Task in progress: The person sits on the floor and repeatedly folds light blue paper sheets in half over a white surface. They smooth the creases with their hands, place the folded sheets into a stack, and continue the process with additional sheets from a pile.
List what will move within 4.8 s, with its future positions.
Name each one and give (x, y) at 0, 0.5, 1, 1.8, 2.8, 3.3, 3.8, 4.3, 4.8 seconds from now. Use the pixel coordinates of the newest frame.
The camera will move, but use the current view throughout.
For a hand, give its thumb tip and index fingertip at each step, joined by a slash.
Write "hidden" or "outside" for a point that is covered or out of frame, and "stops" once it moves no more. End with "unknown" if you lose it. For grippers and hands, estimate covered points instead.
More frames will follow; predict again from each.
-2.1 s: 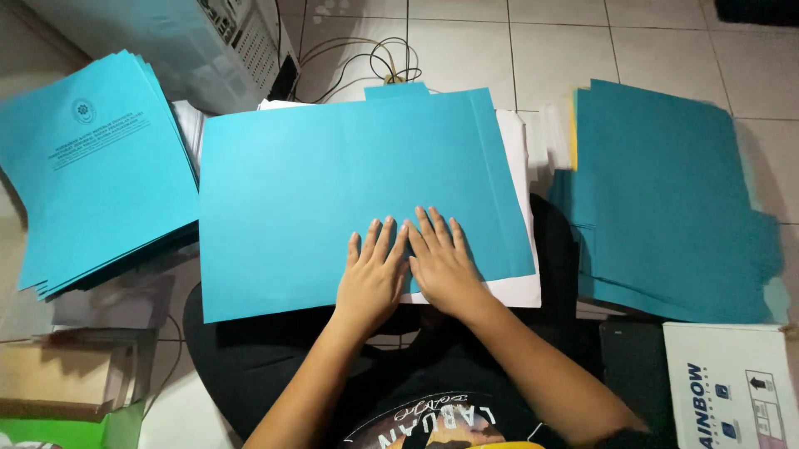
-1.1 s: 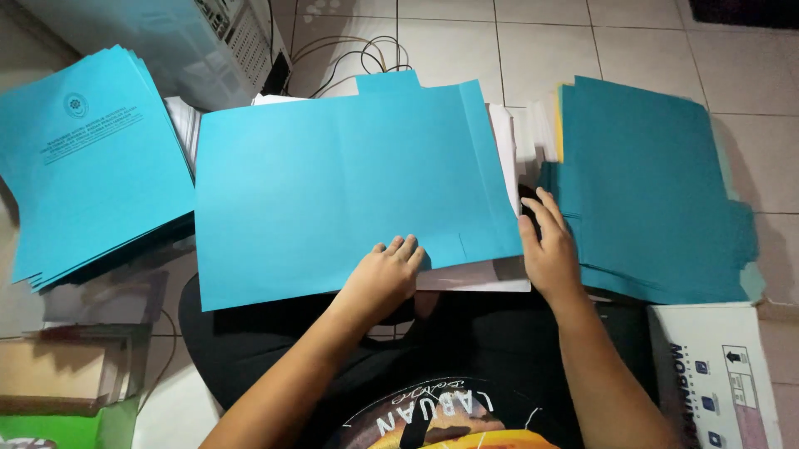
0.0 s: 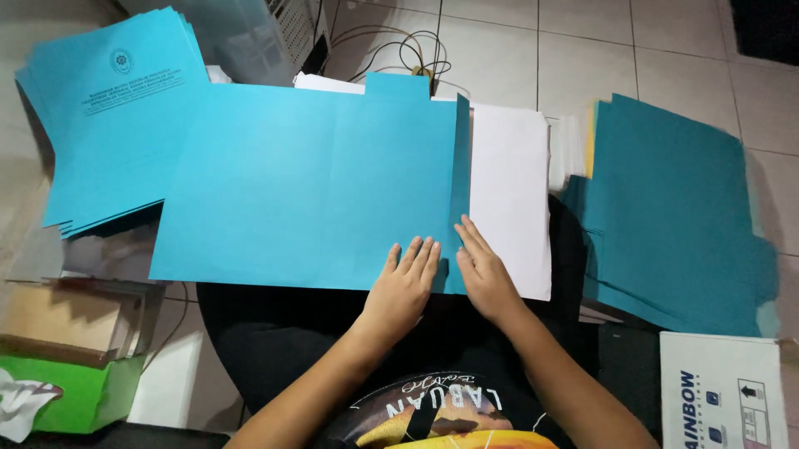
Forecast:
light blue paper folder sheet: (325, 187) (321, 186) (322, 188) (320, 187) (437, 193) (415, 196) (407, 197) stops
left hand: (420, 294)/(437, 248) (429, 295)/(452, 263) (427, 290)/(452, 264) (436, 290)/(451, 262) (317, 184)/(308, 158) (370, 197)/(351, 167) (373, 172)/(346, 144) (377, 170)/(357, 138) (379, 170)/(351, 139)
right hand: (460, 250)/(456, 223) (449, 235)/(456, 199) (446, 175)/(458, 144) (443, 137)/(456, 109) (560, 198)/(567, 184) (499, 200)/(506, 177) (454, 189)/(471, 158) (403, 161)/(420, 128) (475, 195)/(500, 166)

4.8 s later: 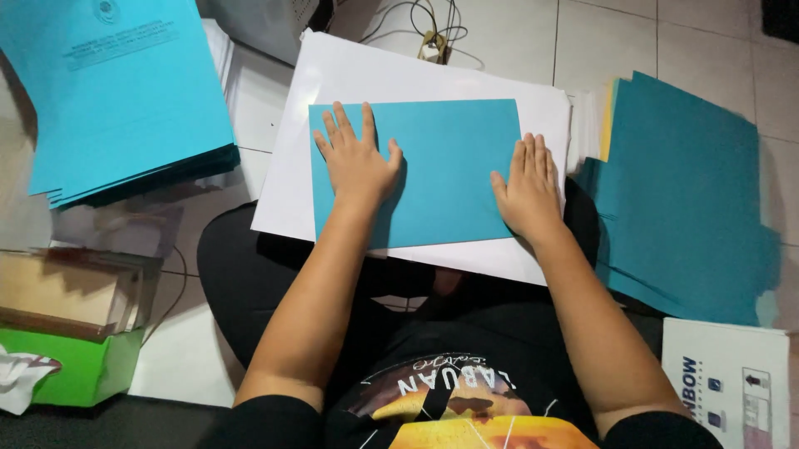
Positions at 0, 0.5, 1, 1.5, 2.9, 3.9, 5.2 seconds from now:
light blue paper folder sheet: (419, 172) (423, 175) (424, 175) (424, 169) (427, 171) (427, 171) (436, 173)
left hand: (393, 144)/(364, 108) (384, 142)/(361, 110) (398, 206)/(366, 170) (400, 127)/(381, 96) (348, 130)/(321, 103) (397, 125)/(377, 93) (472, 193)/(463, 156)
right hand: (493, 174)/(520, 144) (419, 131)/(436, 95) (482, 193)/(516, 162) (429, 148)/(442, 109) (460, 130)/(488, 101) (441, 166)/(464, 132) (596, 203)/(617, 196)

